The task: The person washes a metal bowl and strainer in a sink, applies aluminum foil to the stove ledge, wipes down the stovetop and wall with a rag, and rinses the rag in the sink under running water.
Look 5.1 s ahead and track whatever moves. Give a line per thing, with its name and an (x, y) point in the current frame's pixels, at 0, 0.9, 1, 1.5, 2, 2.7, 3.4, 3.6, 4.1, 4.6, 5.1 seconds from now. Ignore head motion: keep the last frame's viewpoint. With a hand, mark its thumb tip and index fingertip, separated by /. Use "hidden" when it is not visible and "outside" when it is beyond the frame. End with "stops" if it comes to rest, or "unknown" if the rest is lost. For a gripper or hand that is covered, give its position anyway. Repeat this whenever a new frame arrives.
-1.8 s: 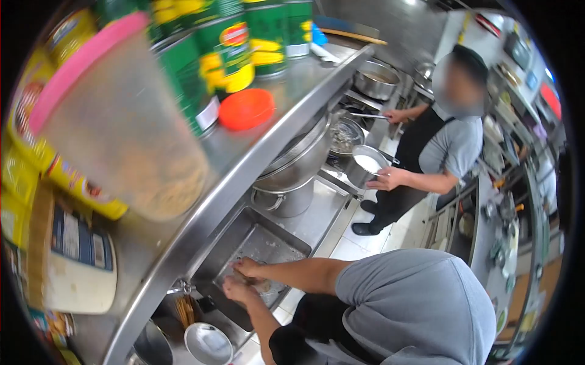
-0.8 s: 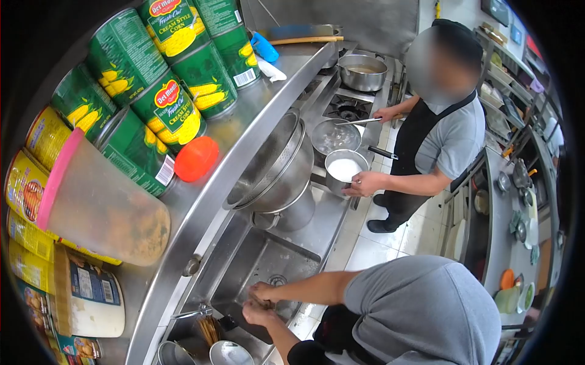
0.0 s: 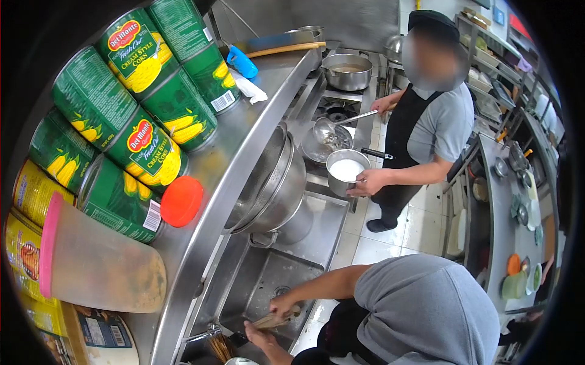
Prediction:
beige cloth rag: (272, 320) (271, 322) (267, 322) (279, 320) (266, 315) (267, 310) (249, 314) (260, 329) (247, 356) (246, 362) (264, 320)
left hand: (250, 319)/(256, 315) (256, 318)/(259, 315) (249, 316)/(252, 314) (252, 305)/(256, 307) (243, 316)/(245, 316) (248, 308)/(251, 312) (238, 314)/(243, 316) (237, 324)/(240, 326) (243, 363)/(239, 363) (221, 356)/(233, 357) (241, 316)/(246, 319)
right hand: (269, 317)/(270, 314) (267, 319)/(272, 317) (262, 317)/(267, 317) (252, 308)/(261, 315) (250, 306)/(255, 310) (250, 304)/(251, 311) (241, 308)/(243, 314) (232, 321)/(238, 328) (253, 345)/(250, 344) (233, 347)/(234, 347) (250, 310)/(252, 317)

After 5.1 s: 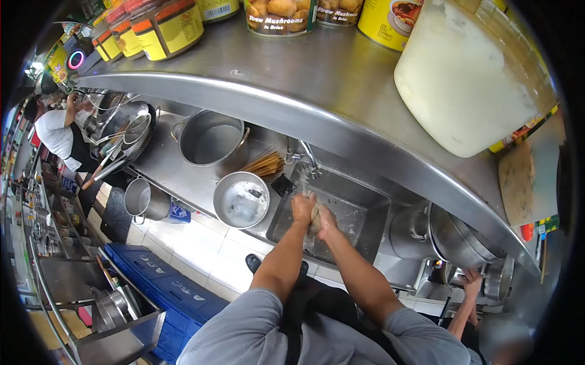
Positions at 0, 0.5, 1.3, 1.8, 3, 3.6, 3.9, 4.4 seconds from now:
beige cloth rag: (314, 217) (323, 215) (319, 212) (311, 207) (313, 204) (308, 203) (320, 196) (320, 201)
left hand: (321, 194)/(315, 199) (325, 206)/(322, 200) (318, 190)/(315, 187) (302, 181)/(301, 184) (306, 187)/(306, 183) (305, 189)/(306, 190) (318, 186)/(316, 187) (314, 186)/(314, 190)
right hand: (322, 201)/(314, 203) (327, 195)/(325, 200) (319, 193)/(311, 198) (309, 184)/(301, 188) (320, 182)/(316, 182) (311, 190)/(313, 190) (324, 182)/(316, 181) (314, 179)/(311, 183)

